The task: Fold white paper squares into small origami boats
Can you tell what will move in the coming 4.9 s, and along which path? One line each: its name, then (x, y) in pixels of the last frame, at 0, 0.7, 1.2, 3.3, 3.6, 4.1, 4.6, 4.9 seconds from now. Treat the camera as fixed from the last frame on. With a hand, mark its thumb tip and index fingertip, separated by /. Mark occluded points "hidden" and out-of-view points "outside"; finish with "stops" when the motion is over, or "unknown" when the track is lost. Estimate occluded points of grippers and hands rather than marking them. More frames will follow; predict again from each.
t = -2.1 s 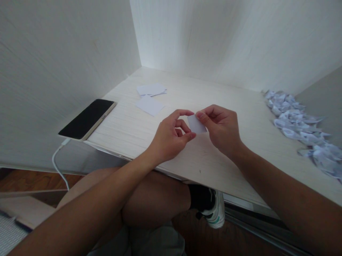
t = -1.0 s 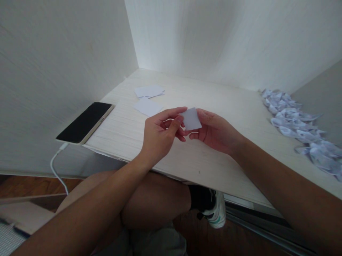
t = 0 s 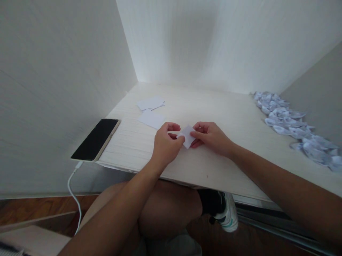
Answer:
folded white paper: (187, 137) (187, 151) stops
left hand: (183, 137)/(180, 128) (184, 143)/(184, 135) (180, 148)/(182, 135) unknown
right hand: (186, 132)/(191, 132) (190, 153)/(188, 151) (190, 151)/(190, 155) (190, 151)/(187, 150) (191, 150)/(188, 151) stops

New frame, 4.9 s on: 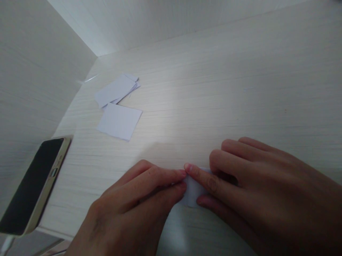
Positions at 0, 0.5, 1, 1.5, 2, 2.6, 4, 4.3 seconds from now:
folded white paper: (189, 188) (189, 188) (188, 188) (189, 188) (186, 184) (195, 188) (196, 208) (198, 206)
left hand: (166, 191)/(196, 185) (165, 193)/(195, 186) (162, 195)/(196, 186) (165, 196)/(197, 188) (163, 239)/(180, 203) (215, 226)/(194, 182) (176, 206)/(183, 206) (199, 234)/(194, 203)
right hand: (201, 184)/(197, 182) (200, 182)/(198, 181) (199, 186)/(200, 185) (200, 188)/(197, 182) (198, 182)/(191, 169) (201, 186)/(189, 167) (193, 187)/(185, 176) (194, 184)/(191, 185)

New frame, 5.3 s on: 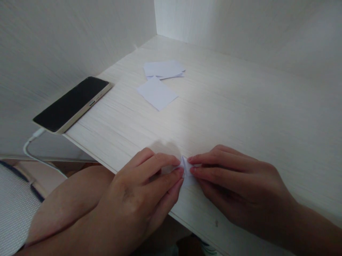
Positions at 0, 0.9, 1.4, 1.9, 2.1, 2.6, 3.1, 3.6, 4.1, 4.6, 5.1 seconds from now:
folded white paper: (186, 169) (186, 173) (184, 172) (183, 172) (183, 171) (185, 173) (185, 171) (188, 173) (182, 182) (223, 144) (221, 144)
left hand: (178, 175)/(183, 177) (173, 194)/(185, 176) (176, 201)/(187, 176) (175, 199)/(186, 176) (174, 201)/(185, 181) (181, 208)/(190, 178) (179, 208)/(189, 179) (190, 162)/(185, 165) (183, 177)/(177, 170) (240, 162)/(213, 144) (231, 161)/(221, 129)

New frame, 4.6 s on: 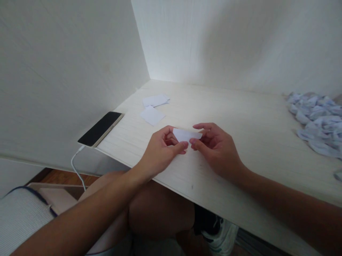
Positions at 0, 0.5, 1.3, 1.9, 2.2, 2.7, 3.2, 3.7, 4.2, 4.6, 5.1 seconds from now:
left hand: (193, 143)/(182, 138) (191, 144)/(184, 129) (190, 141)/(184, 125) (192, 142)/(180, 133) (193, 141)/(180, 134) (193, 141)/(189, 138) (193, 141)/(186, 136) (191, 139)/(181, 127) (187, 139)/(176, 130) (183, 136)/(174, 128) (180, 132)/(166, 128)
right hand: (189, 140)/(191, 128) (191, 141)/(184, 131) (191, 139)/(187, 129) (190, 140)/(191, 129) (190, 141)/(192, 135) (191, 140)/(189, 139) (189, 142)/(189, 140) (188, 141)/(197, 129) (190, 139)/(200, 134) (191, 136)/(207, 133) (193, 135)/(197, 138)

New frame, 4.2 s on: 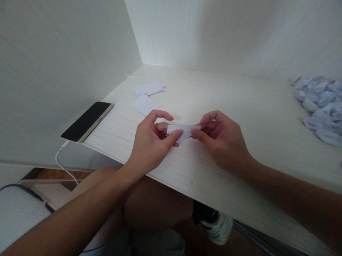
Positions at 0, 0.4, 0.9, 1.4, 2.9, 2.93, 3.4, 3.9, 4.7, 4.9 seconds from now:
left hand: (186, 131)/(173, 120) (181, 127)/(170, 119) (178, 123)/(161, 119) (180, 131)/(179, 125) (176, 129)/(171, 133) (176, 129)/(170, 134) (173, 127)/(168, 131) (171, 127)/(167, 130) (171, 128)/(168, 130) (172, 130)/(167, 134)
right hand: (189, 130)/(200, 125) (190, 127)/(209, 123) (193, 125)/(197, 129) (190, 127)/(192, 126) (191, 130)/(186, 137) (192, 130)/(186, 137) (192, 133)/(189, 132) (190, 135)/(189, 131) (186, 132)/(186, 129) (188, 131)/(187, 127)

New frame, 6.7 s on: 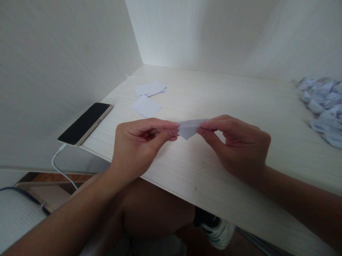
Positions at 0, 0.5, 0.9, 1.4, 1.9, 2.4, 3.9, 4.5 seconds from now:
left hand: (177, 129)/(177, 124) (186, 135)/(185, 126) (186, 135)/(185, 125) (184, 135)/(186, 127) (188, 135)/(187, 120) (184, 126)/(170, 115) (183, 129)/(183, 119) (180, 129)/(182, 126)
right hand: (199, 131)/(194, 129) (192, 136)/(195, 127) (192, 135)/(193, 127) (191, 136)/(191, 132) (194, 133)/(196, 125) (198, 129)/(200, 128) (199, 130)/(202, 126) (199, 130)/(203, 129)

